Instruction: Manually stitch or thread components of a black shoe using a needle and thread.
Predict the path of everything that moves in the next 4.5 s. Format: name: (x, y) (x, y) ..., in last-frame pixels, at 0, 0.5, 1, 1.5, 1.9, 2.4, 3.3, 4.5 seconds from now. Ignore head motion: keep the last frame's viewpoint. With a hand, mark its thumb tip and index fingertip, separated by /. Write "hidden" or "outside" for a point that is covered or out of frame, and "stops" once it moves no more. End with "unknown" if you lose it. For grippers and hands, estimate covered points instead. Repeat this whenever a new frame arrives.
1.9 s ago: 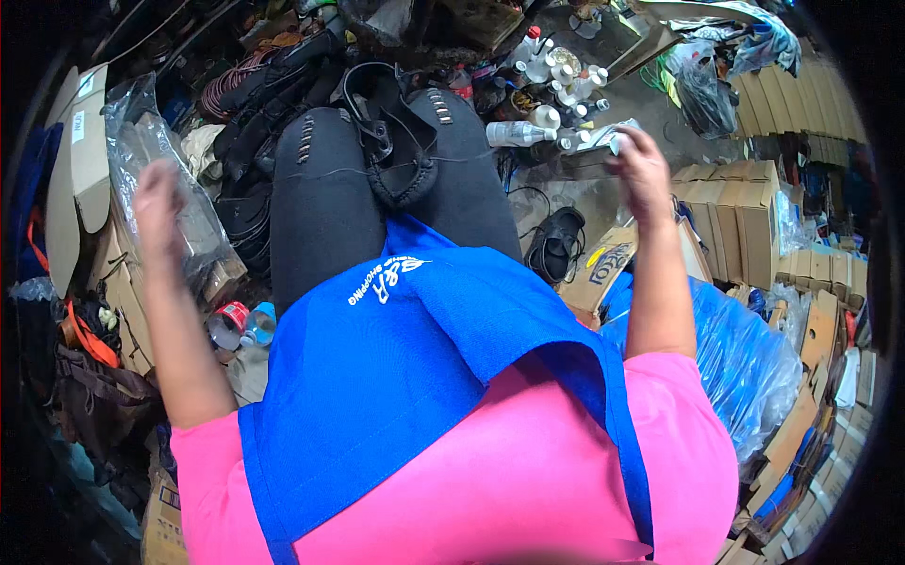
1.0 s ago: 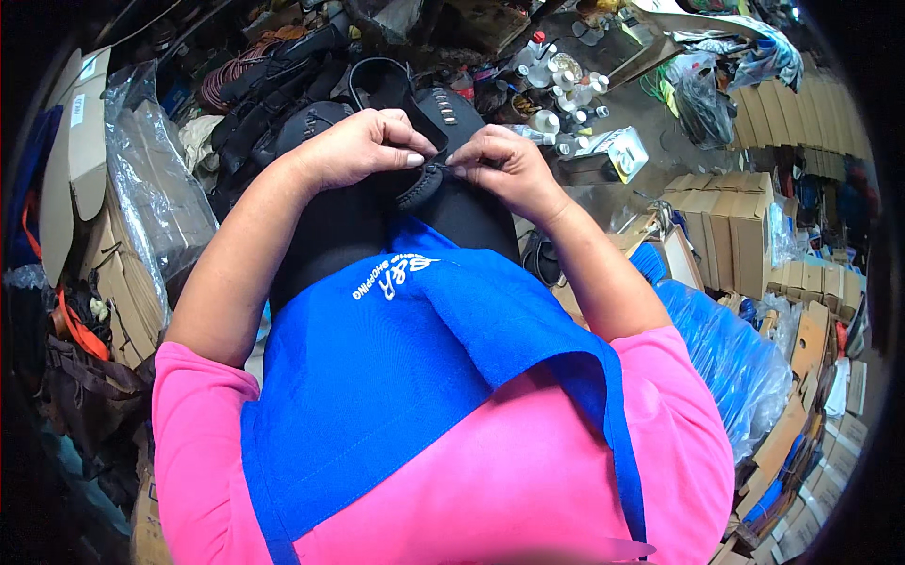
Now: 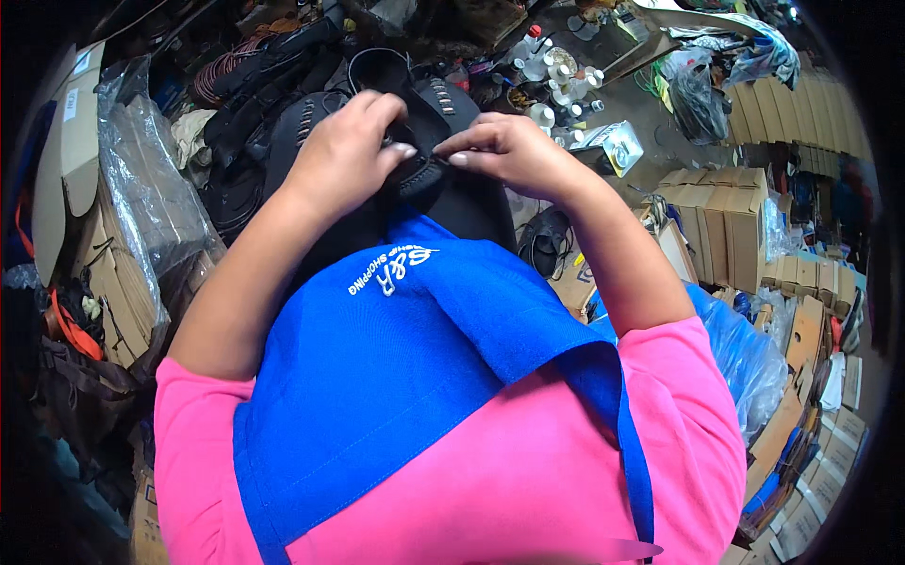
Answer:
metal sewing needle: hidden hidden hidden hidden (499, 157) (450, 150) (440, 149) hidden
black thread: (436, 160) (419, 148) (440, 159) (455, 176) (468, 193) (461, 200) (461, 201) (409, 154)
left hand: (401, 151)/(400, 125) (295, 56)/(313, 102) (238, 64)/(260, 70) (434, 144)/(430, 126) (429, 139)/(427, 126) (426, 143)/(435, 137) (428, 145)/(437, 139) (350, 152)/(375, 123)
right hand: (458, 165)/(448, 154) (515, 180)/(517, 179) (597, 170)/(574, 163) (457, 172)/(477, 168) (518, 186)/(544, 198) (493, 162)/(467, 147) (476, 154)/(455, 148) (473, 171)/(448, 153)

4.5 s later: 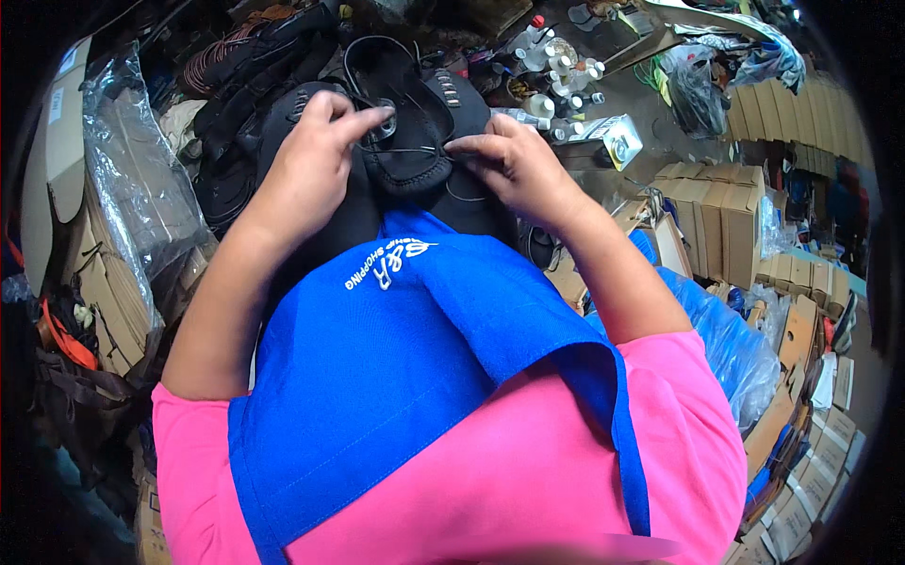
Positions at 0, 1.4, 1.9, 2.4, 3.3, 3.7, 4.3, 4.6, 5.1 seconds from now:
metal sewing needle: hidden (423, 151) (424, 149) (436, 143) (462, 145) (461, 145) hidden hidden hidden
black thread: (409, 150) (471, 195) (465, 195) (462, 195) (463, 196) (466, 168) (425, 154) (447, 146) (449, 146)
left hand: (348, 148)/(374, 118) (390, 161)/(404, 151) (395, 150)/(413, 139) (400, 160)/(401, 142) (404, 157)/(404, 149) (406, 161)/(405, 152) (359, 173)/(374, 162) (222, 193)/(221, 191) (132, 188)/(146, 186)
right hand: (474, 167)/(450, 149) (470, 159)/(446, 148) (468, 159)/(446, 148) (456, 156)/(440, 139) (492, 187)/(492, 170) (499, 129)/(499, 126) (479, 158)/(468, 152) (577, 144)/(574, 141) (628, 104)/(617, 108)

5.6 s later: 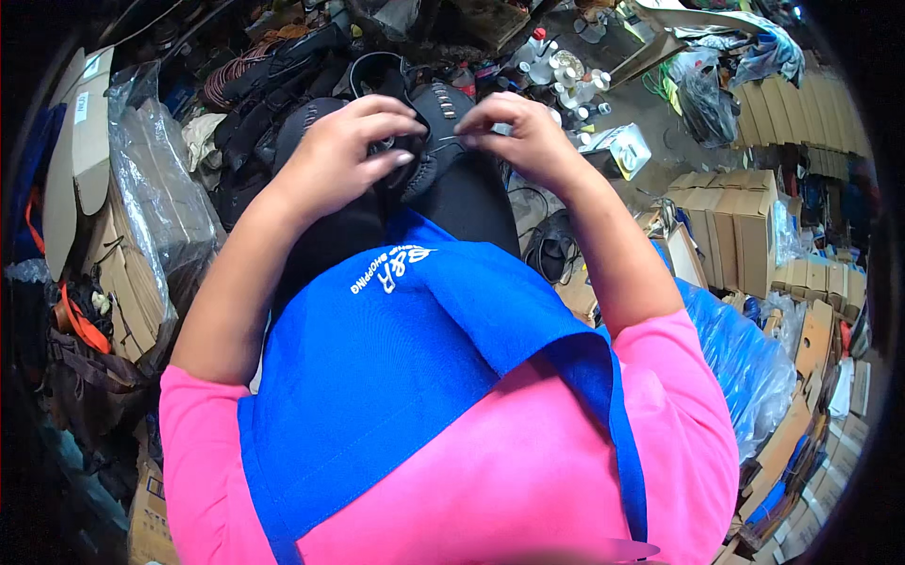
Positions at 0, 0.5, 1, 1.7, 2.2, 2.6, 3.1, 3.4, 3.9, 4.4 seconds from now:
black shoe: (397, 130) (402, 133) (402, 127) (403, 133) (399, 127) (399, 127) (399, 127) (398, 126) (364, 92) (386, 106)
metal sewing needle: (451, 137) (438, 154) (434, 160) hidden hidden hidden hidden hidden hidden hidden
black thread: (445, 150) (437, 160) (431, 164) (434, 159) (436, 154) (424, 157) (432, 153) (363, 130) (339, 144) (395, 133)
left hand: (399, 158)/(414, 129) (419, 157)/(424, 144) (412, 162)/(435, 154) (413, 159)/(426, 143) (295, 214)/(281, 215) (246, 70)/(238, 118) (300, 59)/(300, 62) (373, 98)/(348, 88) (312, 77)/(301, 79) (376, 108)/(374, 84)
right hand: (469, 144)/(462, 131) (456, 157)/(450, 150) (465, 168)/(448, 160) (450, 165)/(441, 156) (601, 99)/(580, 102) (500, 185)/(525, 188) (507, 129)/(499, 81) (430, 152)/(435, 123) (419, 141)/(442, 149) (423, 132)/(447, 142)

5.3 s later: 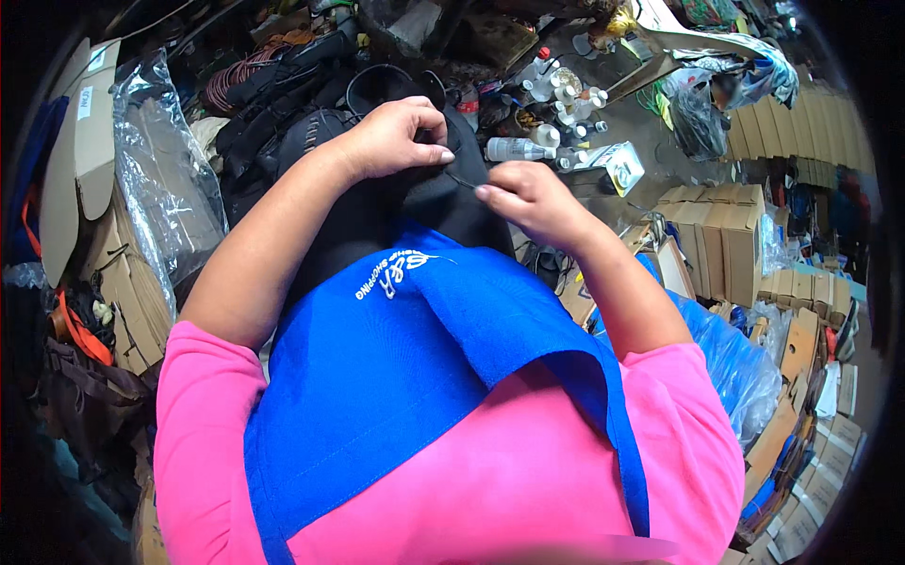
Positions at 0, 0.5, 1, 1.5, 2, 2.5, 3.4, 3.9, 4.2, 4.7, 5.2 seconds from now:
black shoe: (421, 153) (414, 151) (413, 149) (410, 139) (410, 139) (408, 137) (407, 137) (399, 139) (399, 140) (404, 140) (406, 137)
metal sewing needle: (462, 181) (461, 163) (455, 163) (454, 169) (453, 171) (458, 170) (429, 171) (356, 176) (308, 182) (397, 178) (421, 175)
black thread: (458, 179) (455, 175) (446, 171) (444, 171) (442, 173) (445, 173) (434, 174) (397, 169) (367, 167) (419, 173) (467, 190)
left hand: (444, 158)/(434, 145) (437, 158)/(447, 152) (434, 159)/(448, 153) (433, 163)/(449, 155) (421, 169)/(446, 157) (426, 170)/(448, 160) (418, 153)/(437, 136) (351, 197)/(375, 179) (285, 188)/(298, 174) (370, 181)/(380, 170) (386, 180)/(402, 167)
right hand: (481, 195)/(510, 202) (487, 172)/(473, 162) (476, 171)/(463, 163) (470, 172)/(459, 165) (472, 177)/(460, 167) (483, 176)/(465, 167) (461, 172)/(456, 164) (477, 193)/(450, 171) (476, 204)/(447, 178) (474, 205)/(447, 180) (469, 174)/(447, 171)

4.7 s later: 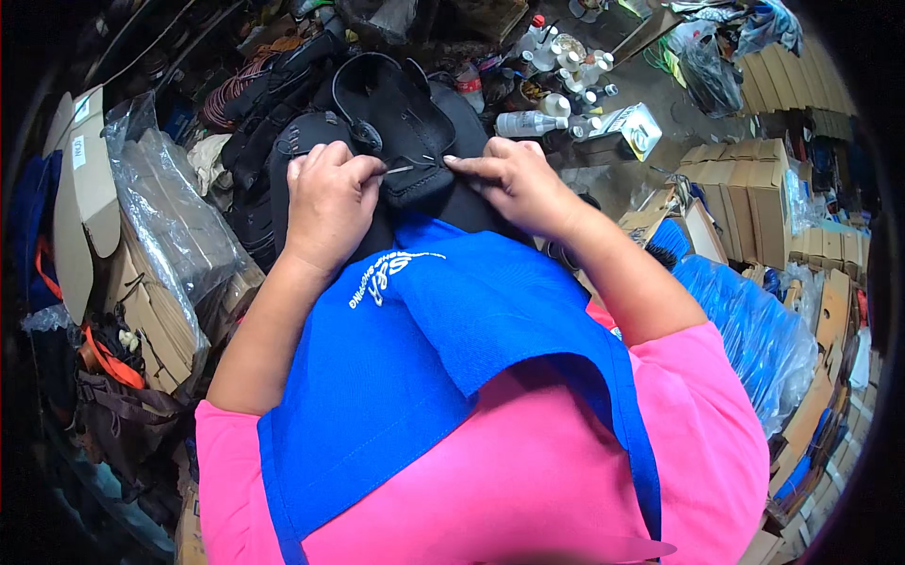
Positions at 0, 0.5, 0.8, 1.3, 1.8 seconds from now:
metal sewing needle: (399, 169) (423, 163) (426, 162) (432, 165) (445, 157)
black thread: (421, 161) (474, 172) (475, 172) (466, 172) (438, 163)
left hand: (371, 177)/(379, 164) (388, 173)/(403, 158) (389, 170)/(402, 159) (413, 171)/(422, 161) (411, 173)/(409, 158)
right hand: (483, 187)/(452, 165) (474, 156)/(450, 156) (475, 156)/(450, 155) (474, 167)/(446, 157) (455, 172)/(442, 155)

